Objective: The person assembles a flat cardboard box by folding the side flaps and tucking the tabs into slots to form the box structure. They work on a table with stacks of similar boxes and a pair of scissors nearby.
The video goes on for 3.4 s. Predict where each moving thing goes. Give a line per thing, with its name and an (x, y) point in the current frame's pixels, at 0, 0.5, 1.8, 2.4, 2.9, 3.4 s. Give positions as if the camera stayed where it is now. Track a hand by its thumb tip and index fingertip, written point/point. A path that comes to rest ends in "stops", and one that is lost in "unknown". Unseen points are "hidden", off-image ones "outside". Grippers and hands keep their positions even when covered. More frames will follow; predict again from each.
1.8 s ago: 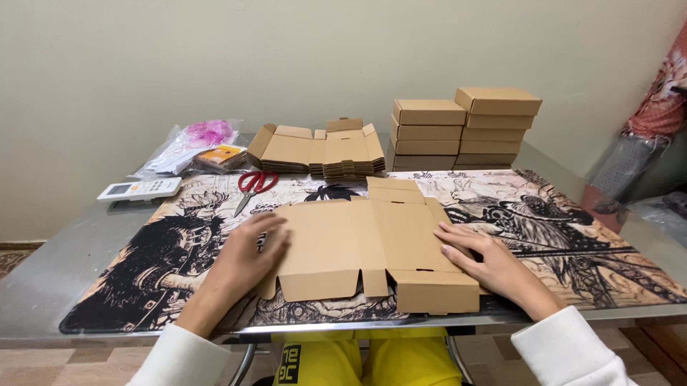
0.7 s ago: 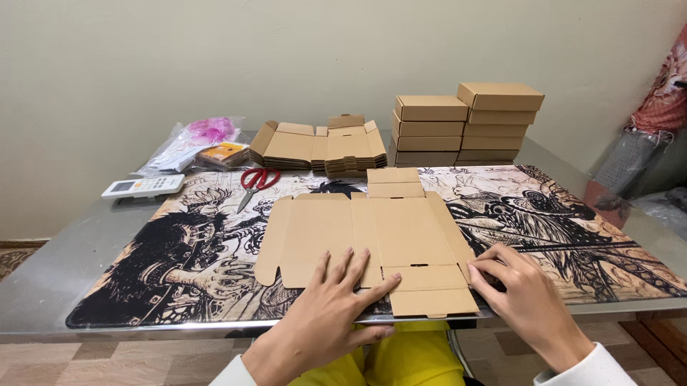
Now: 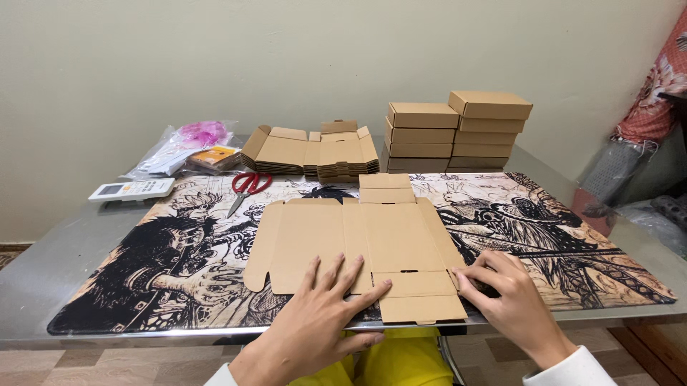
left hand: (384, 338)/(392, 282) (384, 339)/(392, 281) (383, 340)/(390, 281) (380, 340)/(402, 297) (403, 368)/(400, 295) (379, 331)/(405, 297)
right hand: (459, 280)/(458, 277) (456, 282)/(449, 276) (430, 294)/(432, 278) (435, 299)/(431, 283) (448, 304)/(454, 308) (440, 308)/(438, 311)

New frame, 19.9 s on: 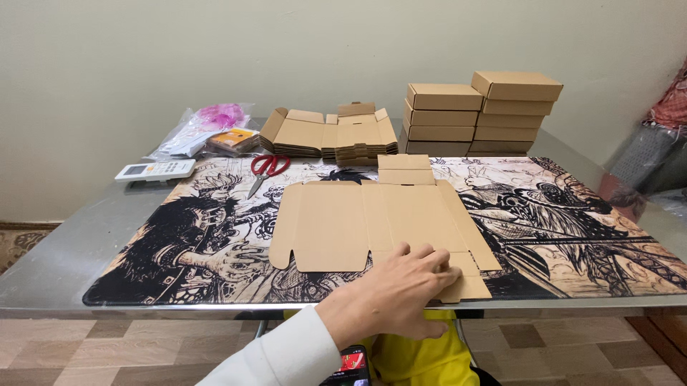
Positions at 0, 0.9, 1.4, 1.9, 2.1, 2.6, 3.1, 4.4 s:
left hand: (445, 335)/(452, 277) (451, 337)/(464, 276) (428, 335)/(451, 274) (405, 329)/(419, 265) (385, 328)/(399, 272) (385, 331)/(407, 272) (386, 330)/(398, 270) (357, 330)/(375, 263)

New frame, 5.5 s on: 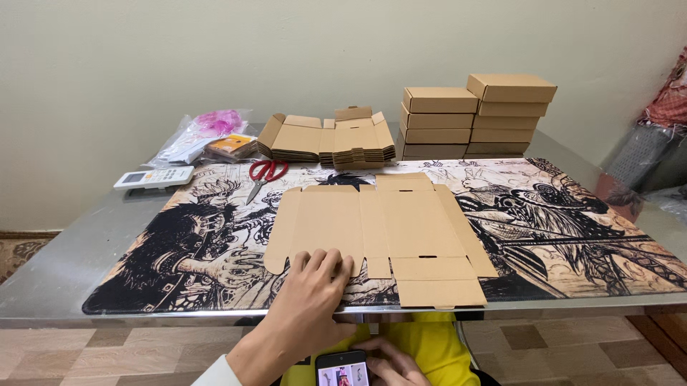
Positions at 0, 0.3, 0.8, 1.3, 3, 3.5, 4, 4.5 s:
right hand: (365, 357)/(355, 350) (362, 359)/(354, 350) (361, 363)/(356, 349) (362, 362)/(358, 350) (368, 376)/(355, 348) (365, 378)/(359, 346) unknown

